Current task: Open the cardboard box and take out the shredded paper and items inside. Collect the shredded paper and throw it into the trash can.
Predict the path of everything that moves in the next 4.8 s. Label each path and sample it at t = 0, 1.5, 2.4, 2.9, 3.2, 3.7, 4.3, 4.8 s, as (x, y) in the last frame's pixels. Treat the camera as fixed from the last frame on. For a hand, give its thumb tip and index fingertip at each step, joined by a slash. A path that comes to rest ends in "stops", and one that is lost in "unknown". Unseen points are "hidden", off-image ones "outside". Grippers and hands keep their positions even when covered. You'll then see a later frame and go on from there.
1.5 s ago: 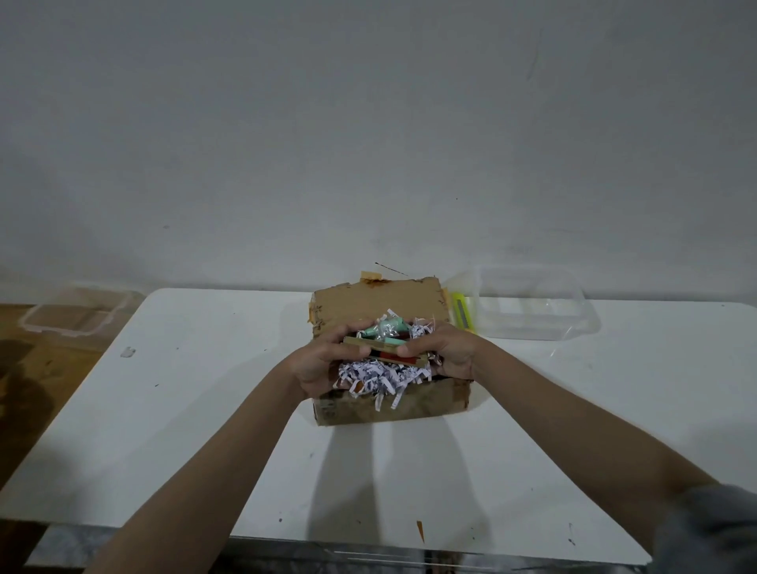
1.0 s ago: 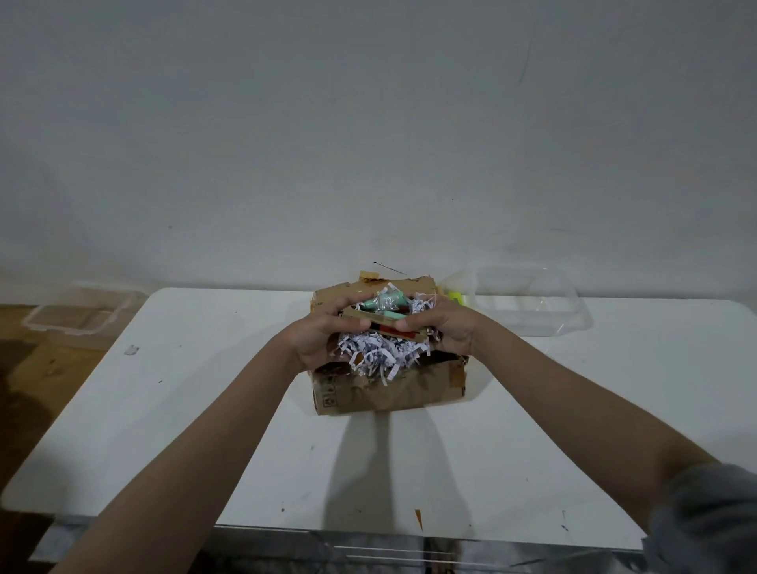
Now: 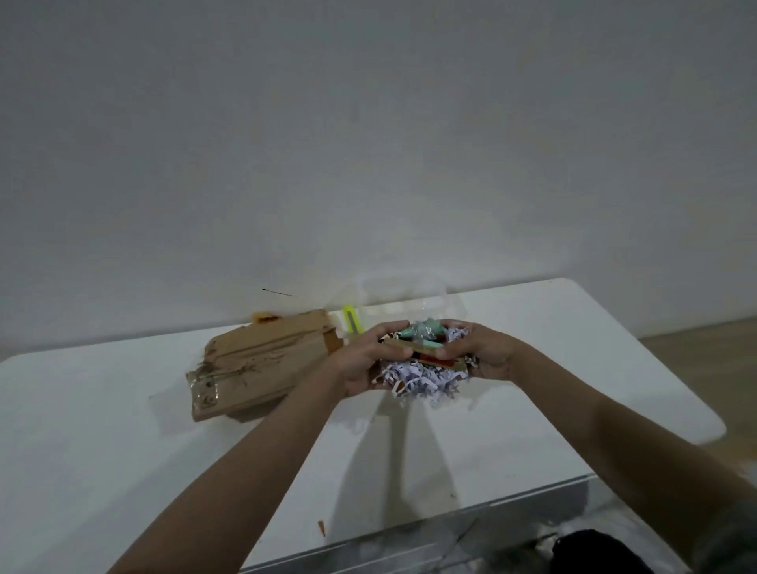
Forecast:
pile of white shredded paper: (422, 370) (449, 384) (443, 379) stops
slim tan carton with green tube: (423, 353) (449, 383) stops
black pen with green tube: (423, 331) hidden hidden (434, 369) stops
left hand: (410, 363)/(413, 330) (443, 390)/(420, 350) (364, 371)/(360, 355) (238, 355)/(225, 350) (232, 391)/(227, 378) (250, 411)/(212, 354) (254, 418)/(197, 363) (258, 417)/(199, 360)
right hand: (434, 361)/(415, 337) (464, 369)/(453, 358) (431, 352)/(426, 327) (317, 334)/(307, 322) (318, 377)/(316, 364) (309, 374)/(303, 361) (246, 401)/(246, 412) (243, 416)/(237, 409)

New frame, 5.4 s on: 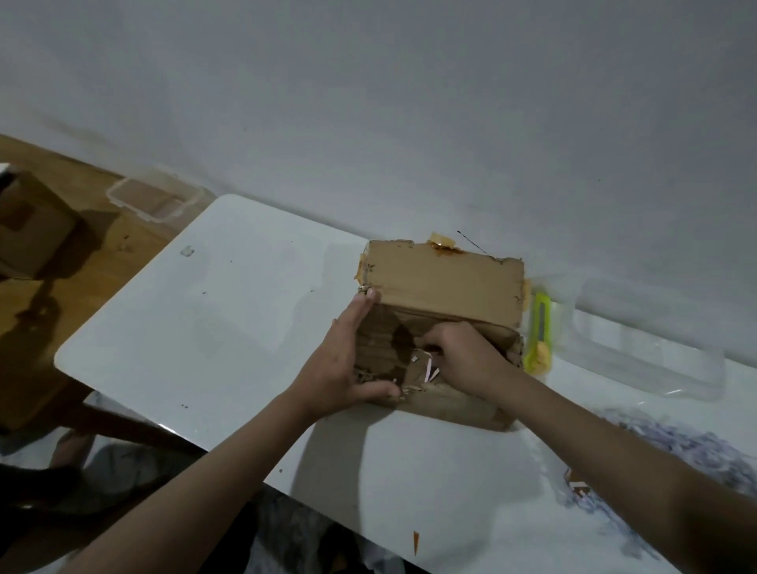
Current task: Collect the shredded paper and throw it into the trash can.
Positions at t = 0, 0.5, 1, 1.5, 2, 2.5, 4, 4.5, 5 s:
brown cardboard box: (438, 331) (437, 332) (438, 333) (438, 336) (436, 341) (439, 343) (460, 353) stops
pile of white shredded paper: (662, 462) (662, 462) (662, 462) (662, 462) (662, 462) (662, 462) (671, 497) (677, 507) (671, 505)
left hand: (403, 388)/(371, 293) (400, 388)/(369, 295) (403, 386)/(370, 294) (403, 391)/(372, 296) (402, 392)/(385, 294) (401, 391)/(387, 293) (660, 505)/(658, 432) (663, 508)/(664, 458) (620, 504)/(619, 431)
right hand: (440, 354)/(416, 350) (434, 374)/(404, 345) (435, 360)/(416, 360) (490, 347)/(492, 335) (645, 436)/(628, 425) (646, 451)/(632, 450) (704, 491)/(692, 460) (706, 513)/(701, 494) (666, 517)/(660, 477)

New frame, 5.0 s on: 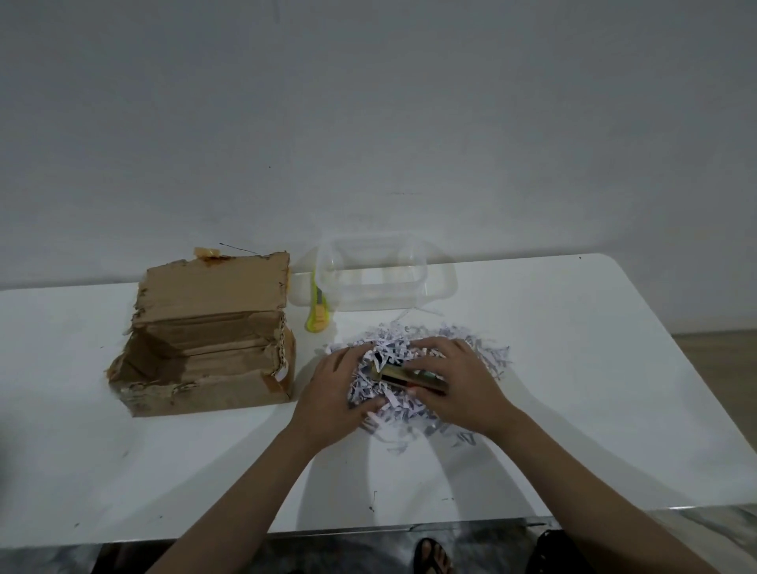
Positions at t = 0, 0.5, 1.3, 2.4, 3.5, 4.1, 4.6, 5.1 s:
pile of white shredded paper: (405, 379) (412, 386) (442, 381) (442, 381) (442, 381) (442, 381) (442, 381) (454, 377)
slim tan carton with green tube: (408, 379) (422, 376) (445, 320) (536, 321) stops
black pen with green tube: (406, 356) (406, 356) (406, 356) (401, 353) (410, 322) (519, 286) (561, 313) (563, 332)
left hand: (385, 398)/(372, 345) (389, 385)/(379, 333) (387, 387)/(374, 341) (386, 387)/(365, 342) (407, 371)/(382, 331) (408, 372)/(385, 335) (407, 373)/(386, 335) (378, 363)/(350, 326)
right hand: (407, 389)/(402, 364) (422, 387)/(421, 358) (449, 337)/(451, 313) (421, 358)/(415, 351) (418, 328)/(422, 324) (517, 297)/(529, 297) (564, 323)/(578, 315) (486, 360)/(507, 329)

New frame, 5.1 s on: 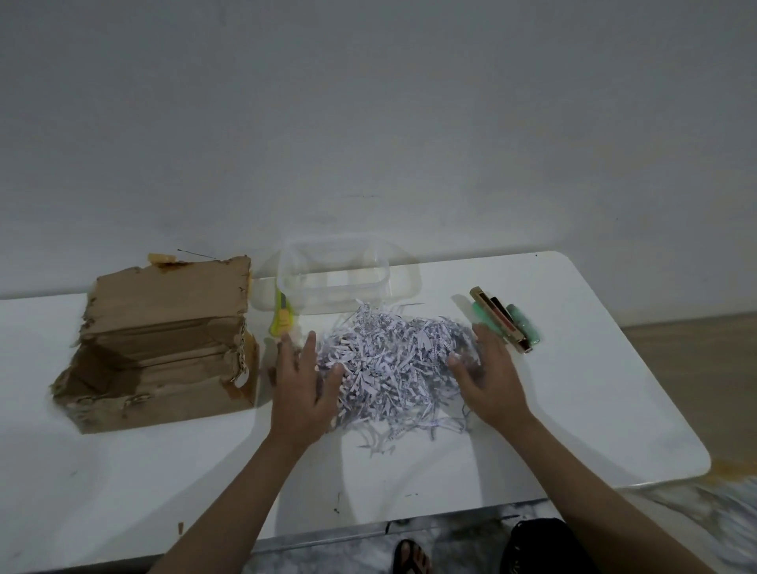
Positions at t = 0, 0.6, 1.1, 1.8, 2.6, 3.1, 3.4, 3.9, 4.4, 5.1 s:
pile of white shredded paper: (394, 369) (385, 363) (390, 376) (386, 360) (468, 309) outside outside outside outside (527, 569)
left hand: (339, 364)/(313, 329) (348, 349)/(325, 323) (359, 366)/(334, 336) (366, 350)/(366, 329) (444, 276)/(456, 257) outside outside outside (597, 562)/(585, 568) outside
right hand: (447, 356)/(468, 326) (419, 305)/(429, 280) (407, 333)/(399, 314) (394, 342)/(379, 334) (491, 278)/(471, 266) outside outside outside outside outside

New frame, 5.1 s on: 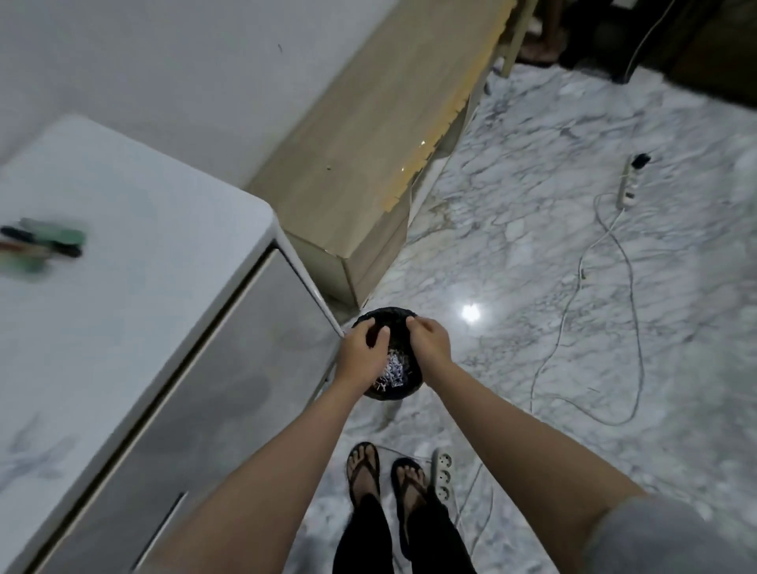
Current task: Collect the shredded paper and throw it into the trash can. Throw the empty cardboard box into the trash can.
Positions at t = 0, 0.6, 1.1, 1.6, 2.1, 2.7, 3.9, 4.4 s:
left hand: (387, 325)/(378, 322) outside outside outside outside outside (113, 398)/(95, 364) (170, 340)/(143, 327)
right hand: (408, 319)/(409, 321) (102, 344)/(91, 341) outside outside outside outside (279, 323)/(300, 366) (374, 289)/(383, 310)

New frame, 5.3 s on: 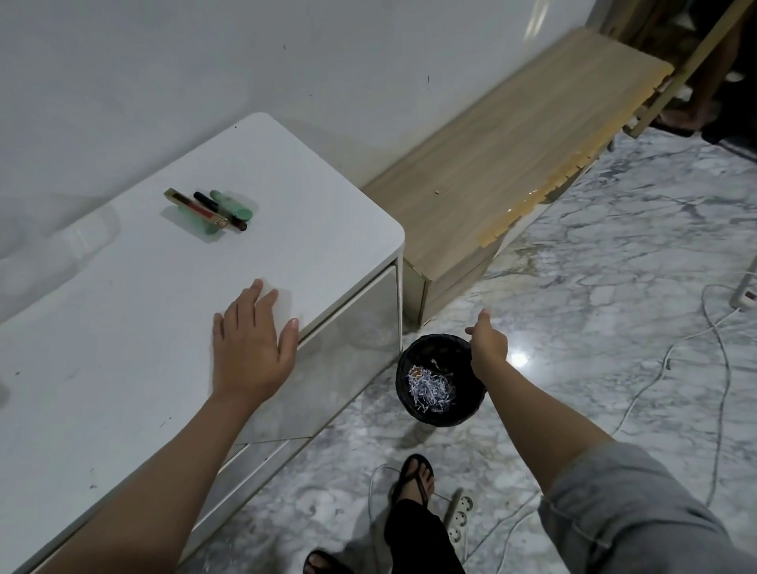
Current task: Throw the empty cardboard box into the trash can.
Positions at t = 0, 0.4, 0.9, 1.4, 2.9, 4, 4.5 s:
brown cardboard box: outside outside outside outside outside (473, 365) (482, 369)
left hand: (292, 320)/(272, 299) (291, 320)/(271, 299) (218, 333)/(206, 306) outside outside (403, 365)/(396, 331) (449, 369)/(450, 344)
right hand: (486, 308)/(462, 332) (473, 307)/(471, 325) (389, 308)/(410, 292) outside outside (547, 383)/(583, 347) (535, 369)/(566, 350)

